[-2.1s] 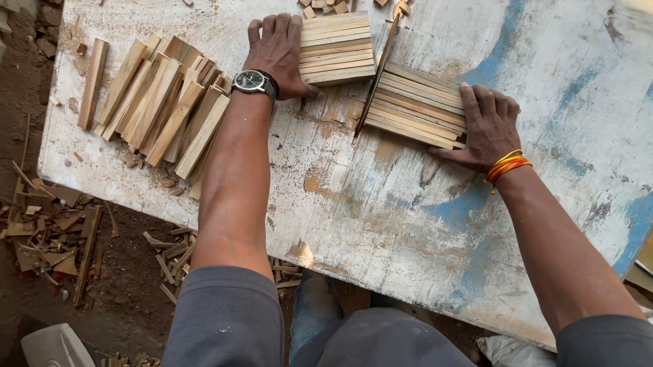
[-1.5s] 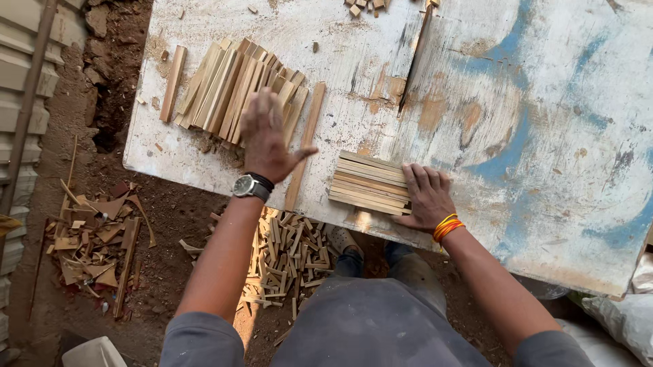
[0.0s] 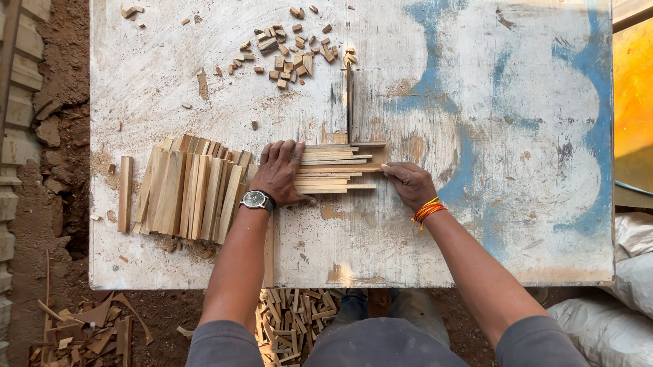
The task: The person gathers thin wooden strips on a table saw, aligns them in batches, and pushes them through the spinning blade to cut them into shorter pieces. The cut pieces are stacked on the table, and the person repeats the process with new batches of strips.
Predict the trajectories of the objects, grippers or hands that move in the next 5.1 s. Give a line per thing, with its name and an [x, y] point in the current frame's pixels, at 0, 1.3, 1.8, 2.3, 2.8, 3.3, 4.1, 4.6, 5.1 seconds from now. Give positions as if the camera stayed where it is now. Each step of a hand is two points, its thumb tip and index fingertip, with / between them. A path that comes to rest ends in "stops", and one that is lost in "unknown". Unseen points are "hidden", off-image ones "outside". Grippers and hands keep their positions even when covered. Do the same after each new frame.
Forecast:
batch of thin wooden strips: [329, 169] [319, 139] [314, 125] [267, 149] [287, 287] [291, 315] [252, 362] outside [256, 346]
small wooden offcuts: [369, 167] [368, 144] [402, 115] [354, 225] hidden hidden hidden hidden hidden
left hand: [313, 211]/[300, 140] [310, 184]/[295, 112] [303, 167]/[288, 97] [270, 185]/[230, 130] [323, 305]/[241, 304] [322, 340]/[257, 334] outside/[239, 359] outside outside/[246, 346]
right hand: [385, 173]/[380, 164] [383, 152]/[380, 145] [416, 124]/[418, 118] [368, 223]/[368, 218] [327, 298]/[317, 253] [296, 315]/[289, 300] [257, 352]/[244, 326] [250, 342]/[241, 308] [259, 294]/[252, 291]

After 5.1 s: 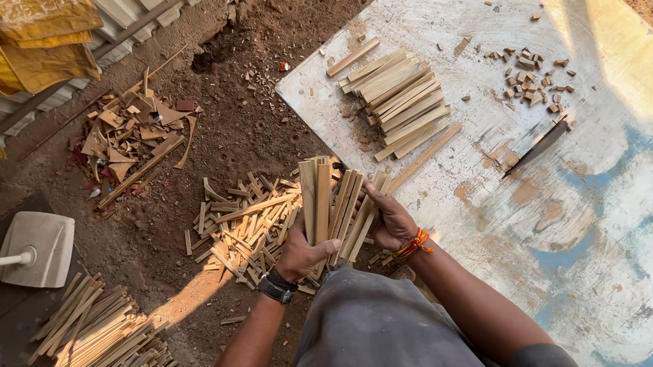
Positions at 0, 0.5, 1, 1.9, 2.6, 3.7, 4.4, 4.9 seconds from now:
large stack of cut wooden strips: [396, 100] [396, 100] [396, 100] [393, 113] [400, 129] [415, 317] outside outside
batch of thin wooden strips: [335, 212] [346, 212] [298, 193] hidden hidden hidden hidden hidden
single short wooden strip: [353, 57] [353, 57] [353, 57] [364, 49] hidden hidden hidden hidden
left hand: [339, 244]/[329, 206] [354, 257]/[340, 205] [323, 230]/[310, 200] [375, 75]/[350, 57] [401, 112]/[380, 114] [400, 356]/[382, 289] outside outside
right hand: [370, 184]/[355, 181] [369, 193]/[353, 174] [356, 192]/[356, 173] [407, 142]/[412, 162] [427, 144]/[413, 150] [457, 277]/[429, 267] [296, 315]/[292, 313] outside

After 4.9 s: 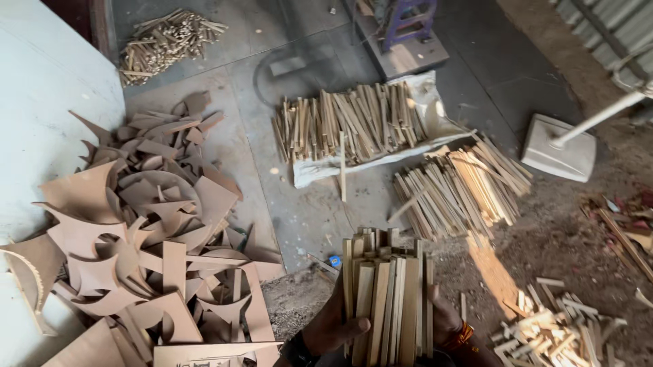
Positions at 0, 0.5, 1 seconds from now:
large stack of cut wooden strips: [388, 301] [274, 151] [209, 64]
left hand: [368, 321]/[357, 259] [259, 160]/[245, 151] [200, 76]/[200, 82]
right hand: [432, 284]/[401, 282] [313, 156]/[310, 174] [240, 68]/[248, 91]

